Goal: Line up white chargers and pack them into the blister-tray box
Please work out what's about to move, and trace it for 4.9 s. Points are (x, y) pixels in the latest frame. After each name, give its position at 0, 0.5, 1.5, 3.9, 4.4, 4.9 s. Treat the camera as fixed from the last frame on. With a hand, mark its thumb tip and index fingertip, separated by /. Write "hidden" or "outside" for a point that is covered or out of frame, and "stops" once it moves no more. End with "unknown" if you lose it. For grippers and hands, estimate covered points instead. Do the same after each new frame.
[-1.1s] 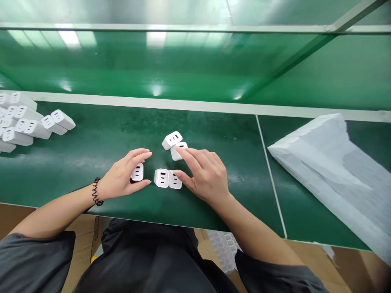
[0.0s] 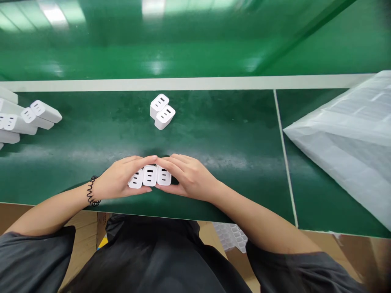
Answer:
white charger: (136, 178) (135, 177) (127, 178) hidden hidden (90, 162)
white charger: (150, 175) (149, 175) (139, 174) hidden hidden (101, 154)
white charger: (164, 175) (163, 176) (156, 174) hidden hidden (108, 143)
white charger: hidden hidden hidden hidden (301, 273) (379, 292)
white charger: hidden hidden hidden hidden (289, 260) (308, 247)
white charger: hidden hidden hidden hidden (279, 248) (272, 225)
white charger: hidden hidden hidden hidden (271, 237) (245, 210)
white charger: hidden hidden hidden hidden (267, 229) (222, 196)
left hand: (152, 188)/(158, 157) (151, 185)/(157, 159) (148, 185)/(152, 165) unknown
right hand: (155, 185)/(152, 162) (156, 185)/(154, 166) (157, 182)/(151, 167) (241, 216)/(242, 220) (271, 231)/(260, 223) (282, 216)/(224, 191)

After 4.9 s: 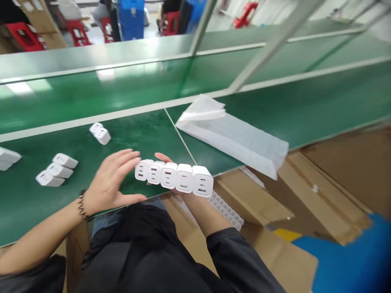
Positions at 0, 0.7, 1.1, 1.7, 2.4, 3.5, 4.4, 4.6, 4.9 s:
white charger: (103, 136) (103, 136) (103, 136) (103, 136) (103, 136) (111, 139) (118, 133) stops
white charger: (202, 181) (118, 162) (118, 169) (123, 165) (132, 148) (122, 154) stops
white charger: (184, 178) (100, 167) (98, 172) (105, 168) (120, 170) (117, 178) stops
white charger: (143, 170) hidden hidden hidden (70, 159) (74, 157) stops
left hand: (141, 196)/(137, 158) (107, 173)/(104, 149) (104, 181)/(105, 153) (109, 173)/(111, 152) (121, 171)/(120, 159) (121, 187)/(117, 170) stops
right hand: (165, 165)/(146, 168) (104, 164)/(101, 168) (107, 175)/(97, 166) (115, 170)/(102, 162) (129, 149)/(120, 146) (114, 142)/(109, 131) (120, 141)/(117, 128) stops

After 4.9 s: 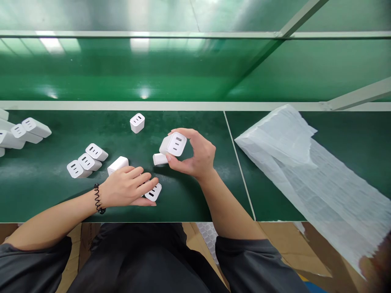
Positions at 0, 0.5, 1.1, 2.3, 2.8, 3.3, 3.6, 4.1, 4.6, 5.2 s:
white charger: (175, 145) (210, 116) (211, 122) stops
white charger: (160, 160) (160, 160) (165, 159) (165, 171) (165, 173) (159, 167) (165, 176) (165, 177) (163, 178) (169, 171)
white charger: (153, 191) (153, 191) (148, 178) (149, 174) (149, 174) (152, 180) (149, 181) (150, 182) (150, 183) (154, 173)
white charger: (118, 165) (118, 165) (118, 165) (118, 165) (118, 165) (118, 165) (118, 165) (118, 165) (118, 165) (106, 160)
left hand: (157, 204)/(154, 180) (157, 204)/(154, 180) (154, 189)/(147, 168) (151, 185)/(147, 164) (150, 184)/(147, 166) (156, 194)/(150, 164) (148, 191)/(151, 160) (145, 184)/(148, 147) (130, 182)/(144, 155) (109, 165)/(113, 150)
right hand: (167, 152)/(172, 135) (200, 122)/(208, 110) (160, 166)/(152, 159) (168, 181)/(160, 167) (170, 179)/(156, 169) (163, 175)/(151, 164) (170, 182)/(155, 173) (166, 193)/(151, 171) (152, 194)/(142, 167) (154, 183)/(151, 159)

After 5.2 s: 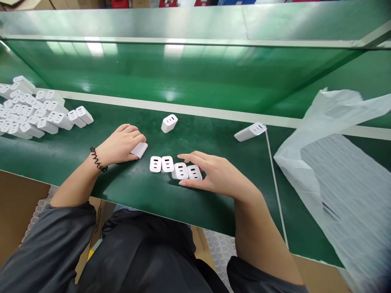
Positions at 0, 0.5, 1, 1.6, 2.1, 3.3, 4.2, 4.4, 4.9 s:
white charger: (139, 150) (146, 158) (145, 162) hidden hidden (150, 165) stops
left hand: (137, 156)/(143, 143) (151, 150)/(148, 152) (142, 169)/(149, 160) (167, 181)/(170, 155) (168, 172)/(172, 157) (161, 173)/(170, 152) (160, 173)/(171, 156) stops

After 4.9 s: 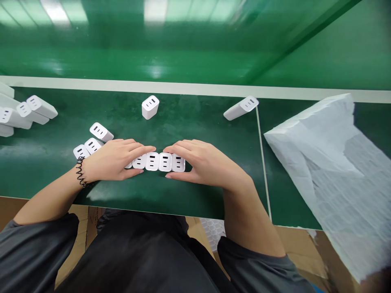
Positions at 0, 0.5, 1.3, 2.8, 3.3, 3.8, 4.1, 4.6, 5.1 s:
white charger: (178, 163) (179, 163) (179, 162) (182, 148) (184, 147) (189, 150) (191, 151) (174, 133) (169, 132)
white charger: (139, 161) (139, 161) (140, 159) (141, 142) (142, 142) (142, 142) (143, 142) (142, 140) (158, 129)
left hand: (142, 168)/(153, 150) (141, 170)/(151, 147) (140, 166)/(146, 151) (139, 150)/(141, 134) (140, 150)/(143, 134) (141, 150)/(143, 135) (140, 150)/(143, 135) (141, 149)/(144, 134) (148, 135)/(155, 123)
right hand: (167, 174)/(165, 155) (171, 176)/(167, 152) (173, 175)/(170, 157) (183, 156)/(177, 142) (181, 156)/(180, 141) (180, 154)/(183, 141) (181, 153)/(185, 141) (170, 144)/(168, 126) (162, 147)/(163, 121)

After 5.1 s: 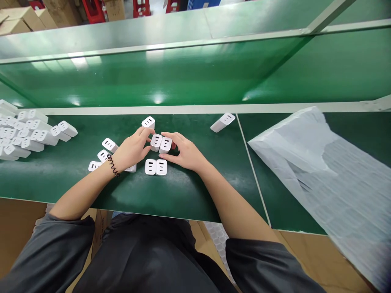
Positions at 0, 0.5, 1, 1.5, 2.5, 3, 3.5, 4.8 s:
white charger: (148, 124) (149, 125) (156, 128) (160, 128) (160, 133) (162, 135) (161, 138) (169, 141)
white charger: (166, 144) (166, 145) (167, 145) (172, 143) (172, 143) (172, 143) (172, 143) (179, 142)
white charger: (156, 142) (157, 142) (158, 140) (173, 128) (189, 132) (184, 140) (184, 142) (194, 140)
left hand: (148, 146)/(153, 137) (146, 136)/(151, 116) (150, 139)/(156, 124) (155, 139)/(158, 123) (166, 151)/(167, 122) (161, 145)/(165, 125) (157, 143)/(165, 133) (174, 150)/(181, 137)
right hand: (160, 156)/(160, 135) (157, 149)/(160, 136) (157, 150)/(160, 134) (172, 136)/(178, 122) (197, 136)/(193, 117) (177, 154)/(174, 132) (171, 150)/(172, 139) (188, 146)/(187, 135)

